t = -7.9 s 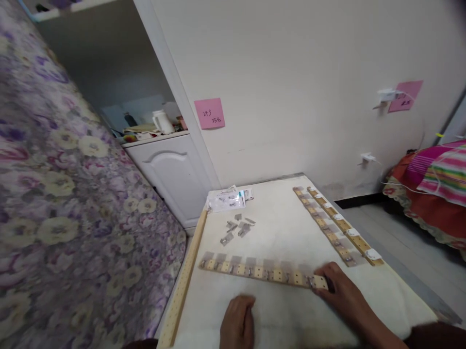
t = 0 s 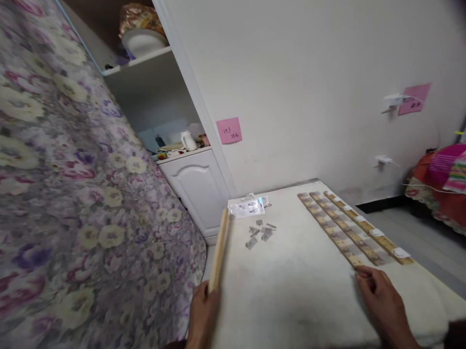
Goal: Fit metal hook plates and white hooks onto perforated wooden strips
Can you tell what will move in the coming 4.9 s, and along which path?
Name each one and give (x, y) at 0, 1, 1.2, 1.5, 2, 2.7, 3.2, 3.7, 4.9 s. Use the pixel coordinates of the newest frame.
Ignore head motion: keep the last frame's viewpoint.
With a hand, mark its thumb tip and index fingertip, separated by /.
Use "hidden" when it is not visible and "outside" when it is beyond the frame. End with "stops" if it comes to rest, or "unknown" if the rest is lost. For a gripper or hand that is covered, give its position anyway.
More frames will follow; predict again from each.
perforated wooden strip: (218, 254) (288, 290) (285, 290) (288, 288) (288, 285) (293, 293) (283, 288) (285, 284) (300, 290)
left hand: (213, 288)/(215, 283) (232, 313)/(236, 291) (232, 310)/(234, 298) (236, 306)/(236, 293) (238, 305)/(238, 290) (228, 312)/(230, 294) (226, 306)/(225, 293) (230, 302)/(228, 291) (220, 288)/(221, 281)
right hand: (359, 276)/(359, 270) (357, 276)/(354, 271) (356, 275)/(355, 272) (360, 274)/(358, 272) (360, 275)/(358, 274) (363, 283)/(362, 279) (364, 277)/(361, 276) (365, 275)/(363, 273) unknown

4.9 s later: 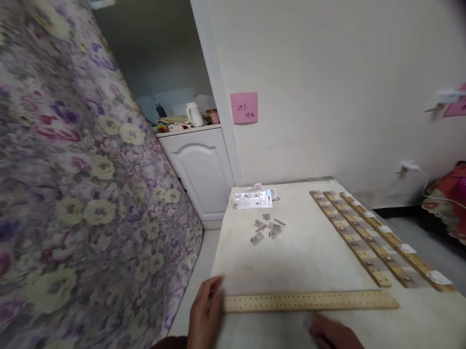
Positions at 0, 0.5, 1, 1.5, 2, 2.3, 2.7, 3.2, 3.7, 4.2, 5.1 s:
clear plate with metal hook: hidden (257, 228) (258, 228) (262, 247) (298, 306) (289, 311) (288, 319) (260, 317) (235, 309) stops
left hand: (221, 289)/(222, 278) (254, 236)/(258, 232) (256, 225)/(254, 232) (263, 251)/(259, 254) (293, 309)/(289, 315) (286, 317)/(284, 321) (287, 328)/(284, 326) (260, 329)/(257, 332) (234, 317)/(233, 324) (231, 319)/(231, 321) (232, 316)/(233, 320)

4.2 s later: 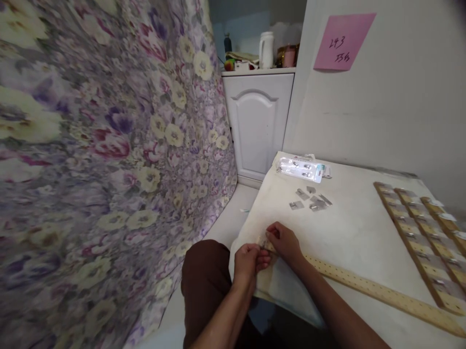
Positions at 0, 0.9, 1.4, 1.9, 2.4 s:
right hand: (270, 234)/(269, 233) (268, 234)/(267, 231) (266, 239)/(268, 232) (266, 240)/(267, 233) (285, 245)/(285, 237)

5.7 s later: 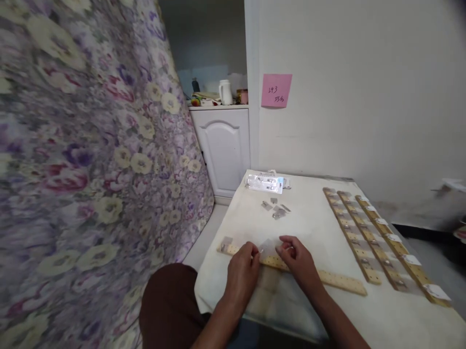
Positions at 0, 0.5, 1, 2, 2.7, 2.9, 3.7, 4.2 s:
clear plate with metal hook: (268, 248) (248, 260) (237, 251) stops
left hand: (255, 254)/(259, 258) (246, 270)/(247, 271) (234, 260)/(237, 260) (232, 260)/(235, 262) (234, 262)/(239, 261) (234, 262)/(239, 262) (235, 262)/(240, 261) (234, 264)/(238, 266)
right hand: (278, 247)/(280, 240) (253, 253)/(252, 253) (242, 244)/(237, 244) (244, 244)/(239, 241) (244, 244)/(240, 242) (244, 243)/(240, 241) (241, 250)/(241, 242) (240, 251)/(240, 243)

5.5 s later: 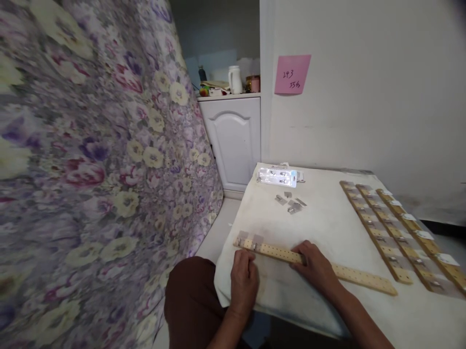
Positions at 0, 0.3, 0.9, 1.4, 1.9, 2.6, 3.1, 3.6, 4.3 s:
clear plate with metal hook: (293, 209) (293, 209) (293, 209) (293, 206) (292, 205) (308, 251) (278, 247) (271, 241) (270, 240)
left hand: (250, 264)/(256, 264) (251, 264)/(258, 263) (253, 260)/(258, 257) (288, 214)/(291, 209) (288, 207)/(288, 208) (301, 260)/(305, 261) (276, 257)/(278, 260) (269, 251)/(273, 251) (268, 250)/(272, 250)
right hand: (295, 264)/(293, 257) (296, 261)/(294, 255) (297, 255)/(294, 242) (323, 253)/(318, 250) (326, 250)/(324, 249) (317, 247)/(314, 247) (282, 240)/(281, 242) (276, 235)/(274, 237) (276, 237)/(275, 236)

